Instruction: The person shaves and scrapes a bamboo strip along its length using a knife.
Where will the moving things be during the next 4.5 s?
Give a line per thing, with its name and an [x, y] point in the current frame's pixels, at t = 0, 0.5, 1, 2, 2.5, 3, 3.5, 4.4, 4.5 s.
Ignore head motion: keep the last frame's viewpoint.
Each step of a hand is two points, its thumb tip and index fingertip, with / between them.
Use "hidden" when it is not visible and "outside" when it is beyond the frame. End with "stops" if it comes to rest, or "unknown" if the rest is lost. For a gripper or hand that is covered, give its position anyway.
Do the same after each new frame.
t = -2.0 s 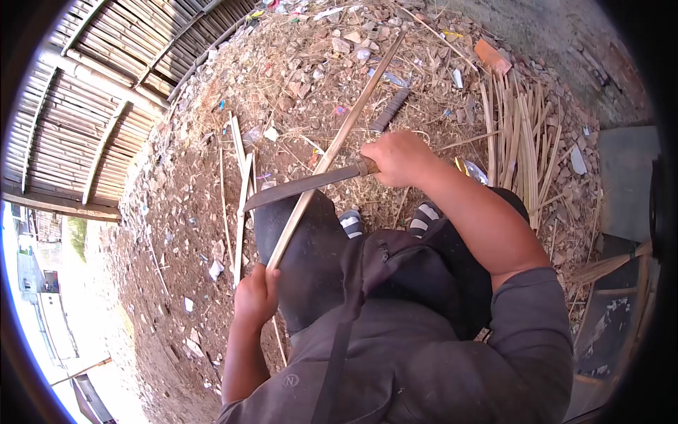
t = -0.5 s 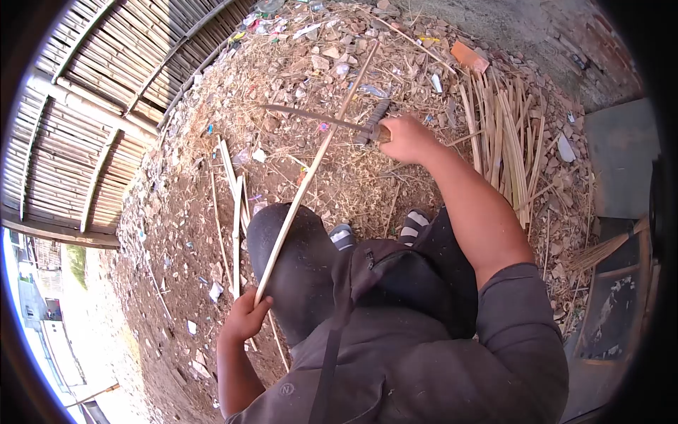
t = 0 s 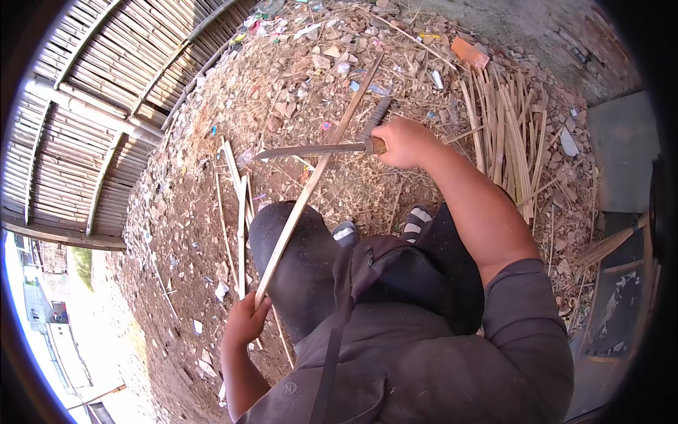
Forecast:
long bamboo strip: [305, 196] [295, 188] [310, 195] [308, 208] [307, 210] [303, 210] [300, 211] [303, 209] [301, 205]
machete with wooden handle: [337, 148] [323, 160] [329, 155] [331, 148] [354, 121] [364, 105] [326, 169] [349, 112] [336, 121]
right hand: [388, 155]/[384, 148] [377, 165]/[373, 156] [378, 166]/[375, 157] [384, 160]/[381, 152] [390, 149]/[390, 143] [393, 134]/[391, 125] [375, 161]/[370, 151] [393, 139]/[395, 130] [383, 143]/[383, 130]

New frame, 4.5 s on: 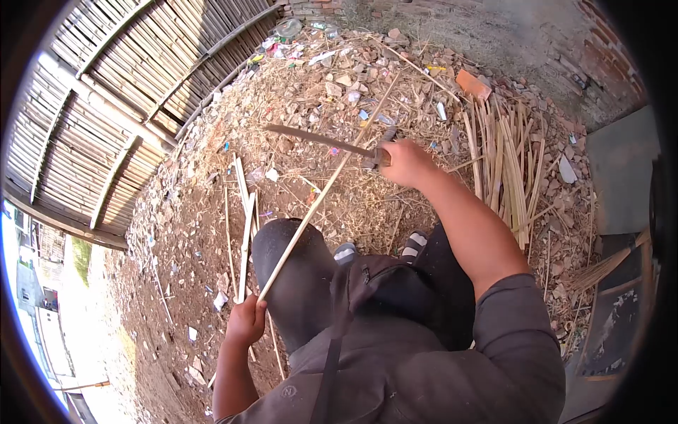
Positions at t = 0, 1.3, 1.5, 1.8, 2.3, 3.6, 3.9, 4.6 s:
long bamboo strip: [307, 220] [306, 222] [307, 226] [304, 229] [301, 229] [304, 205] [302, 209] [294, 212]
machete with wooden handle: [344, 146] [358, 135] [349, 163] [350, 171] [354, 151] [401, 54] [444, 57] [336, 170]
left hand: [264, 302]/[257, 308] [258, 302]/[250, 308] [259, 308]/[252, 313] [255, 310]/[248, 315] [255, 313]/[250, 319] [258, 309]/[254, 312] [257, 310]/[253, 313] [258, 315]/[260, 317]
right hand: [385, 167]/[386, 156] [397, 160]/[394, 153] [393, 163]/[393, 155] [395, 166]/[395, 158] [394, 164]/[393, 158] [402, 108]/[410, 111] [448, 124]/[456, 116] [380, 187]/[383, 169]

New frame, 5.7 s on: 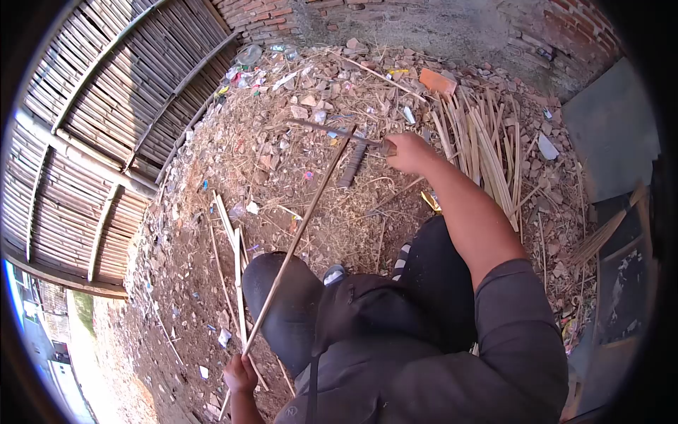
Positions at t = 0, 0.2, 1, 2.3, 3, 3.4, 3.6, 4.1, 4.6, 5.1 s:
long bamboo strip: [289, 254] [285, 258] [291, 267] [290, 264] [288, 267] [287, 271] [288, 271] [288, 286] [285, 275] [287, 271]
machete with wooden handle: [352, 137] [340, 150] [381, 123] [330, 173] [321, 184] [319, 183] [309, 213] [327, 172] [297, 222] [315, 177]
left hand: [245, 355]/[245, 361] [237, 352]/[237, 359] [246, 365]/[244, 371] [252, 363]/[253, 372] [255, 361]/[260, 370] [260, 361]/[259, 367] [261, 360]/[261, 366] [255, 355]/[250, 363] [258, 353]/[255, 361] [259, 349]/[256, 358]
right hand: [391, 162]/[387, 150] [383, 167]/[380, 157] [406, 153]/[410, 144] [379, 180]/[377, 173] [369, 191]/[367, 183] [363, 195]/[359, 186] [354, 212]/[352, 202] [365, 185]/[366, 178] [341, 216]/[337, 206] [352, 190]/[353, 182]

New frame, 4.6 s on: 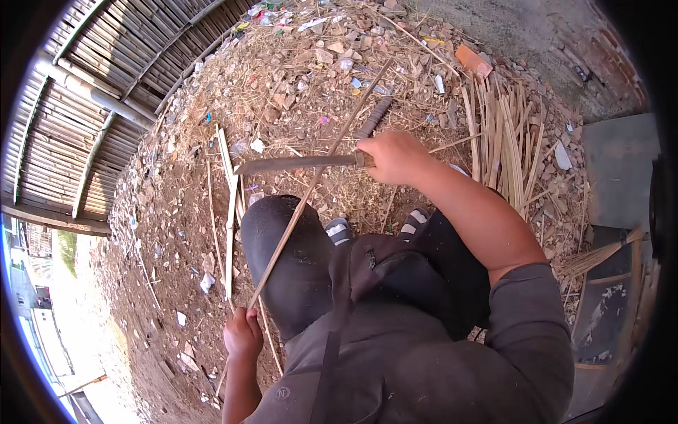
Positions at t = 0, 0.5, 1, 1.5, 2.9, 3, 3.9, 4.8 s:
long bamboo strip: [293, 220] [297, 216] [298, 217] [297, 212] [290, 212] [292, 205] [295, 203] [332, 182]
machete with wooden handle: [323, 161] [350, 117] [340, 139] [362, 112] [364, 110] [363, 105] [381, 86] [434, 50]
left hand: [251, 307]/[246, 317] [253, 303]/[248, 313] [248, 304]/[241, 310] [249, 301]/[244, 308] [241, 303]/[237, 308] [240, 298]/[236, 305] [233, 305]/[235, 320] [241, 310]/[242, 333]
right hand: [374, 164]/[372, 152] [388, 139]/[389, 131] [392, 153]/[390, 144] [399, 139]/[396, 130] [398, 141]/[396, 133] [403, 132]/[402, 123] [417, 124]/[416, 116] [429, 105]/[441, 105]

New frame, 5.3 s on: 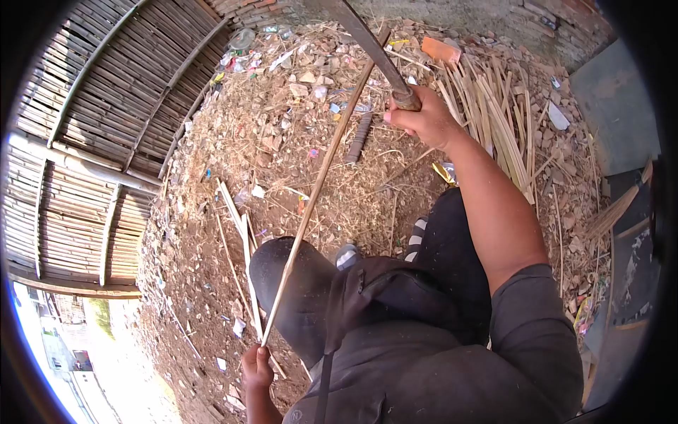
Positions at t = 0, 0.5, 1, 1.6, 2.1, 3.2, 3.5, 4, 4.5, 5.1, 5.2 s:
long bamboo strip: [308, 212] [310, 210] [304, 211] [204, 222] [196, 107] [419, 57] [392, 81] [306, 108] [305, 127] [315, 125] [318, 127]
machete with wooden handle: [378, 55] [379, 49] [363, 58] [326, 108] [350, 61] [445, 70] [432, 64] [334, 130] [317, 166] [323, 152] [324, 143]
left hand: [260, 348]/[267, 359] [265, 348]/[265, 352] [257, 348]/[260, 353] [129, 268]/[116, 278] [105, 158]/[61, 148] [404, 156]/[398, 163] [382, 165]/[387, 180] [312, 162]/[312, 177] [317, 175]/[312, 174] [322, 183]/[317, 195] [318, 185]/[315, 199]
right hand: [385, 116]/[395, 115] [388, 111]/[400, 109] [387, 124]/[399, 120] [378, 153]/[374, 139] [371, 130]/[380, 125] [416, 74]/[405, 75] [404, 89]/[406, 89] [378, 153]/[382, 135] [363, 168]/[359, 155] [368, 145]/[364, 133] [372, 136]/[367, 128]

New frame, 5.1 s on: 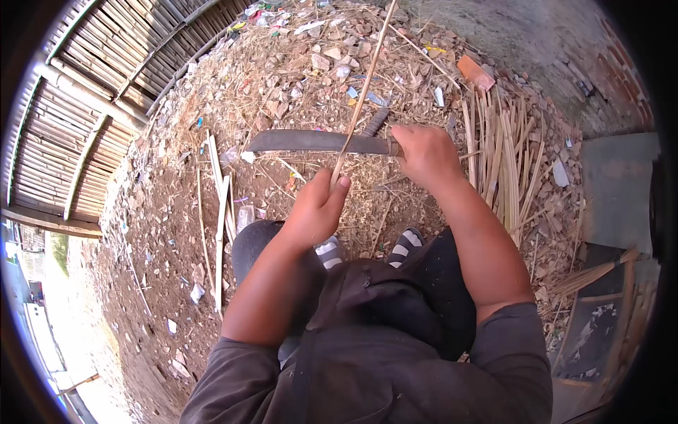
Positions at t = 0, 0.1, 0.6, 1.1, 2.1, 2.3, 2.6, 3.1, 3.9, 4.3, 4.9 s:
long bamboo strip: [356, 114] [360, 118] [352, 133] [353, 145] [346, 183] [334, 190] [348, 169] [364, 148] [340, 151] [351, 149] [339, 156]
machete with wooden handle: [352, 144] [355, 135] [353, 140] [354, 129] [355, 150] [345, 158] [346, 156] [338, 183] [348, 151] [348, 157] [342, 147]
left hand: [346, 181]/[334, 191] [342, 181]/[331, 194] [326, 202]/[317, 217] [323, 212]/[314, 225] [305, 249]/[294, 262] [290, 257]/[283, 270] [291, 266]/[290, 267] [332, 223]/[322, 238] [306, 234]/[305, 246] [310, 234]/[306, 250] [295, 247]/[297, 261]
right hand: [401, 153]/[404, 140] [407, 145]/[406, 136] [406, 152]/[407, 139] [404, 145]/[403, 138] [404, 160]/[401, 150] [399, 169]/[394, 160] [403, 164]/[404, 155] [396, 170]/[397, 164] [397, 163]/[396, 154] [400, 169]/[400, 161] [390, 170]/[392, 161]

